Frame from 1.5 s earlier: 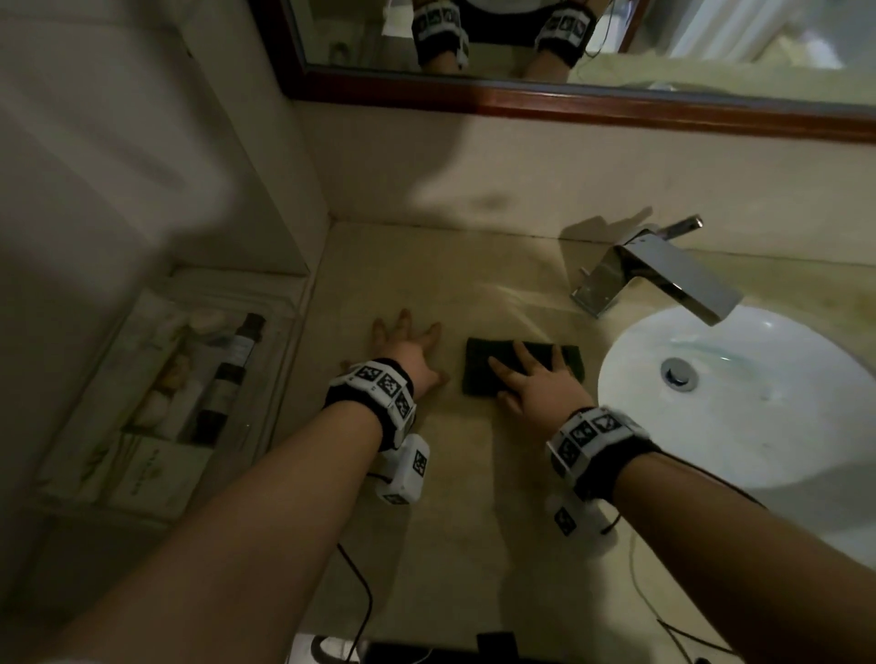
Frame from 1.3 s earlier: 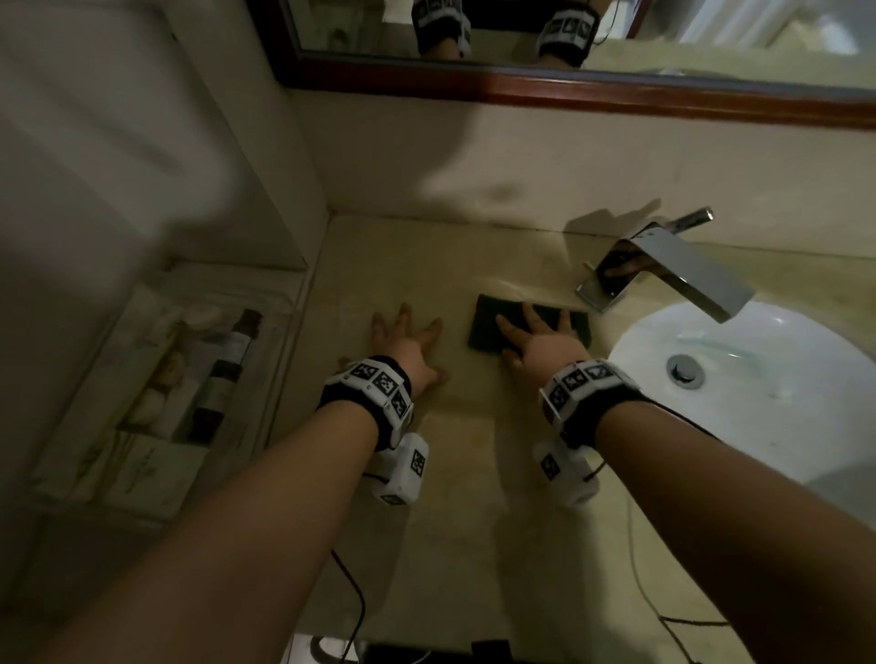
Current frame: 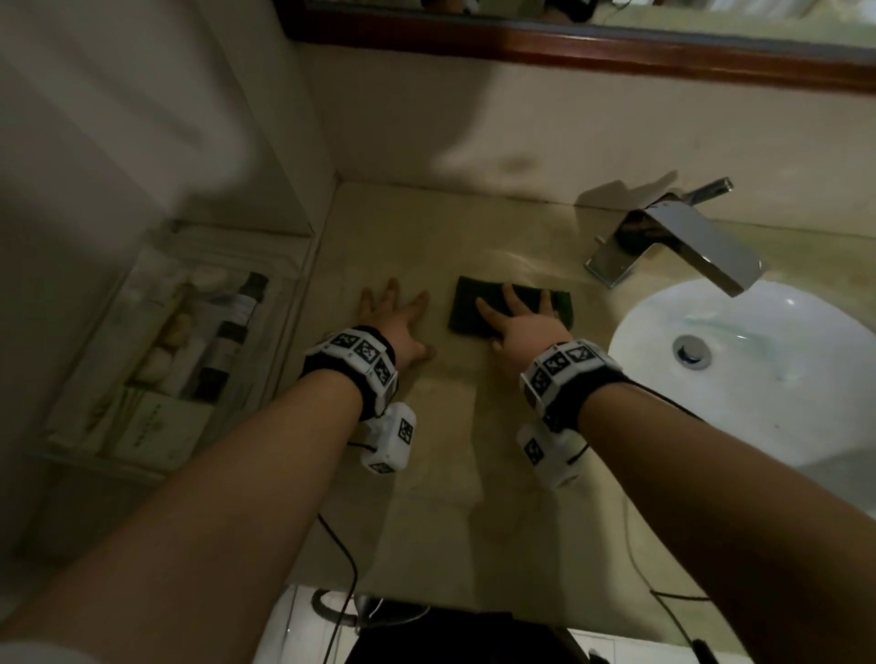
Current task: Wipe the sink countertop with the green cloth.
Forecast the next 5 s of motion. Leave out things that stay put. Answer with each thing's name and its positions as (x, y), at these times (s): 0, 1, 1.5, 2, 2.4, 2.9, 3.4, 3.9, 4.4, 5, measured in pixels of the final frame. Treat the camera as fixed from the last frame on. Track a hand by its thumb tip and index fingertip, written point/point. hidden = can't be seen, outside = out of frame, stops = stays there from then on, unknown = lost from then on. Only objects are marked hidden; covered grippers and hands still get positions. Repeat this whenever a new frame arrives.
dark green folded cloth: (511, 309) (472, 343) (445, 357) (393, 309) (394, 347) (386, 371) (365, 316) (344, 379) (359, 408) (419, 364)
left hand: (434, 350)/(424, 291) (447, 324)/(461, 277) (456, 366)/(470, 335) (402, 318)/(411, 285) (398, 356)/(418, 325) (409, 383)/(417, 347) (387, 328)/(395, 293) (366, 393)/(373, 353) (381, 421)/(391, 380) (448, 378)/(452, 339)
right hand: (490, 339)/(475, 302) (497, 318)/(484, 291) (511, 360)/(513, 311) (487, 361)/(481, 308) (485, 360)/(481, 308) (476, 368)/(475, 311) (475, 370)/(476, 310) (480, 371)/(488, 311) (477, 400)/(487, 340) (504, 404)/(508, 334)

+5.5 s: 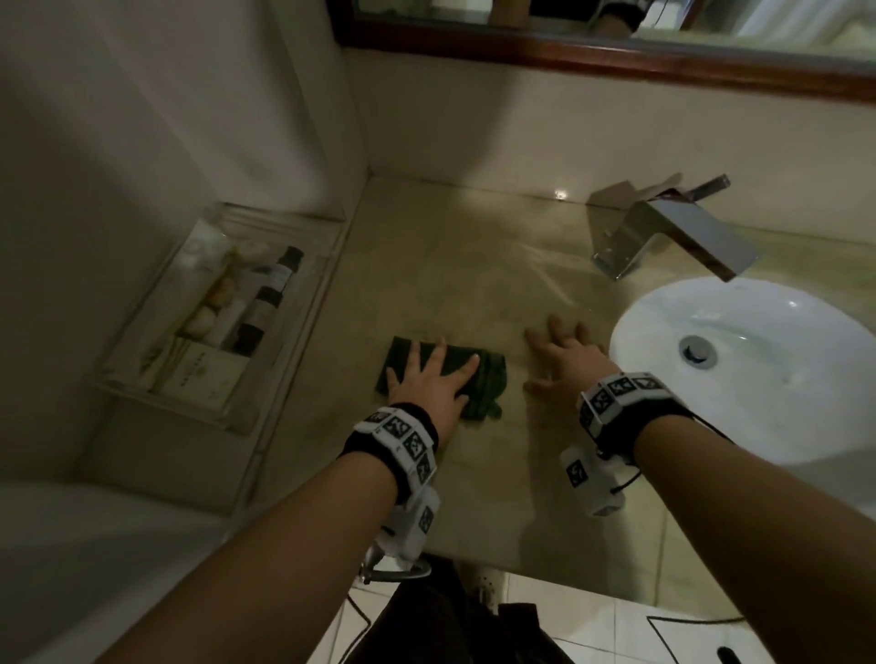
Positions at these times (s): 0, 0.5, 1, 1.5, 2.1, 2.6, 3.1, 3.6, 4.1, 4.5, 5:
dark green folded cloth: (443, 376) (455, 317) (509, 383) (514, 383) (565, 336) (575, 401) (572, 372) (559, 405) (555, 419) (539, 377) (507, 456)
left hand: (466, 390)/(477, 355) (481, 329)/(486, 295) (534, 403)/(542, 364) (432, 389)/(422, 329) (443, 396)/(436, 337) (444, 398)/(436, 336) (452, 394)/(438, 334) (452, 394)/(436, 338) (427, 429)/(409, 368) stops
right hand: (525, 382)/(527, 327) (526, 384)/(525, 326) (542, 383)/(542, 324) (501, 424)/(486, 370) (537, 361)/(539, 321) (554, 415)/(541, 384) (540, 384)/(534, 349) (522, 418)/(515, 379) (526, 433)/(508, 398) (505, 390)/(495, 358) (476, 475)/(457, 435)

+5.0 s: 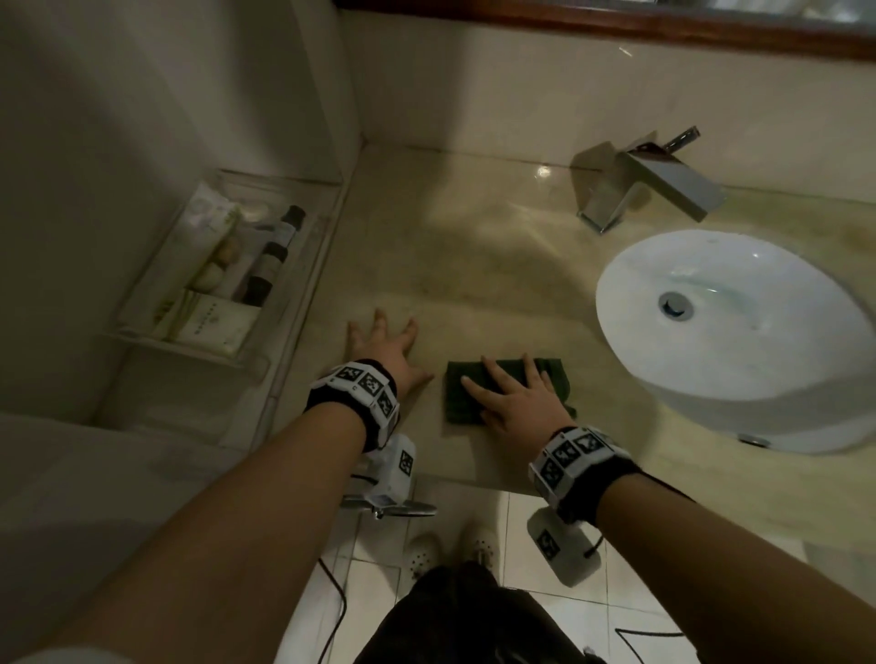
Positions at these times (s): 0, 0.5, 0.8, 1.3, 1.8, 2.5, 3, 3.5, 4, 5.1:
dark green folded cloth: (508, 390) (505, 337) (450, 353) (443, 362) (417, 394) (379, 367) (354, 384) (356, 331) (336, 407) (410, 333)
left hand: (432, 372)/(414, 318) (431, 371)/(414, 317) (387, 349)/(376, 295) (467, 368)/(469, 332) (438, 407)/(446, 368) (401, 379)/(408, 346) (375, 395)/(384, 355) (379, 343)/(385, 305) (357, 421)/(365, 379) (433, 342)/(435, 306)
right hand: (480, 409)/(461, 376) (476, 350)/(462, 321) (420, 370)/(404, 340) (512, 358)/(508, 317) (502, 366)/(496, 321) (475, 382)/(470, 329) (449, 395)/(442, 337) (447, 397)/(441, 340) (450, 395)/(444, 337) (490, 367)/(490, 324)

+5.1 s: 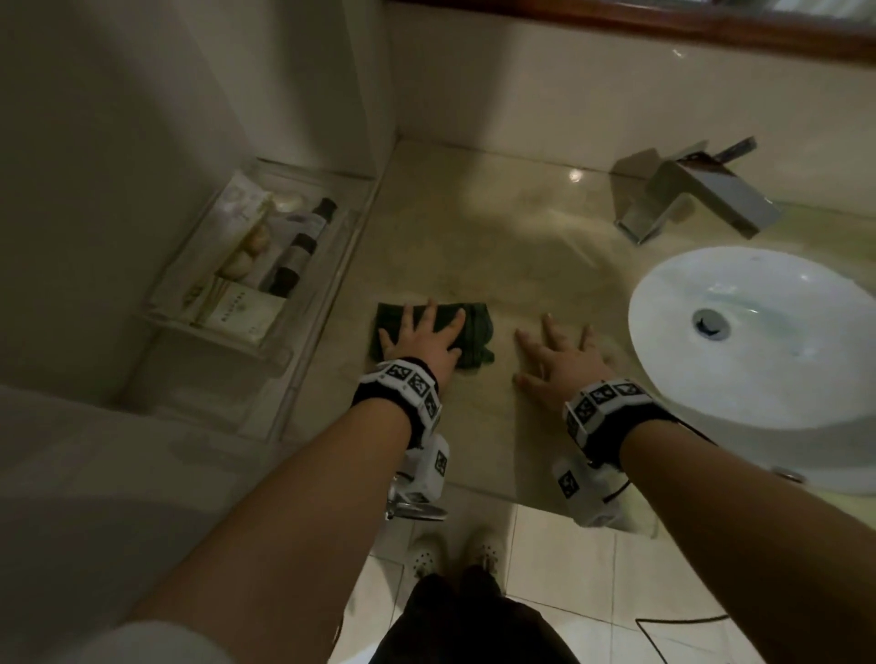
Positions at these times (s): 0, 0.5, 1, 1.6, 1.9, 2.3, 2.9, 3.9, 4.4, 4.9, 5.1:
dark green folded cloth: (433, 334) (451, 412) (465, 364) (500, 374) (515, 430) (517, 369) (551, 402) (593, 368) (594, 415) (594, 380) (553, 413)
left hand: (456, 346)/(460, 309) (477, 429)/(486, 386) (491, 381)/(499, 343) (526, 392)/(536, 354) (540, 453)/(553, 410) (542, 387)/(553, 350) (576, 431)/(590, 389) (497, 427)/(497, 353) stops
right hand: (512, 375)/(516, 331) (560, 384)/(558, 341) (549, 405)/(559, 341) (573, 406)/(577, 342) (580, 435)/(582, 351) (583, 440)/(583, 351) (592, 395)/(591, 338) (570, 375)/(558, 338) (572, 425)/(556, 385) (569, 391)/(555, 351) (528, 424)/(512, 384)

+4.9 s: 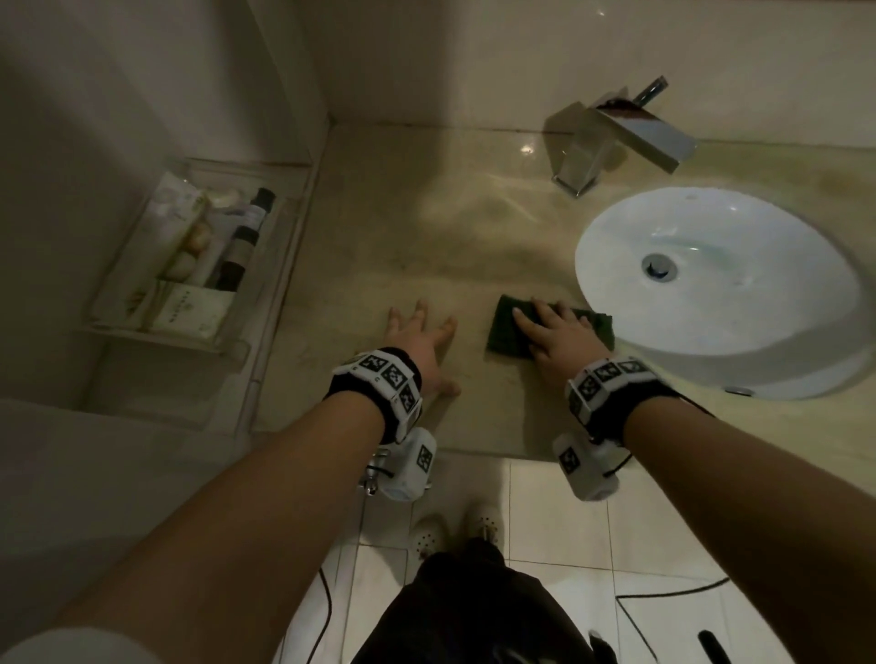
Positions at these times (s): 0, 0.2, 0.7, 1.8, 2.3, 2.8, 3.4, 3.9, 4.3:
dark green folded cloth: (550, 330) (515, 367) (542, 381) (542, 412) (580, 328) (566, 421) (618, 375) (625, 424) (707, 402)
left hand: (457, 388)/(453, 315) (458, 393)/(453, 318) (443, 415)/(451, 333) (467, 413)/(464, 334) (472, 413)/(466, 333) (474, 411)/(466, 331) (532, 430)/(526, 350) (546, 432)/(538, 338) (580, 439)/(577, 361)
right hand: (529, 345)/(511, 308) (493, 381)/(473, 346) (522, 394)/(503, 355) (527, 424)/(498, 392) (561, 337)/(548, 303) (549, 436)/(520, 401) (595, 387)/(578, 348) (603, 437)/(580, 395) (676, 408)/(669, 365)

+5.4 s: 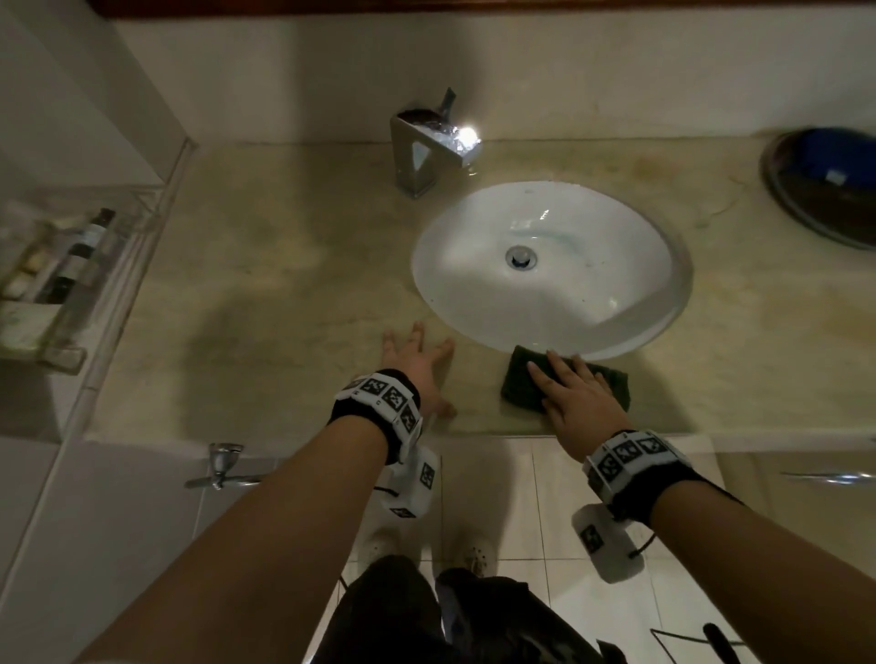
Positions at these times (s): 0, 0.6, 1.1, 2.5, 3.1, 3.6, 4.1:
dark green folded cloth: (565, 385) (500, 386) (525, 388) (665, 391) (747, 374) (703, 381) (753, 379)
left hand: (452, 413)/(450, 341) (465, 408)/(453, 341) (451, 411)/(452, 341) (562, 418)/(551, 356) (632, 421)/(622, 368) (623, 420)/(611, 371) (625, 421)/(614, 367)
right hand: (542, 397)/(528, 358) (478, 400)/(465, 360) (505, 402)/(489, 363) (642, 408)/(623, 369) (717, 384)/(708, 345) (680, 394)/(664, 355) (731, 391)/(716, 354)

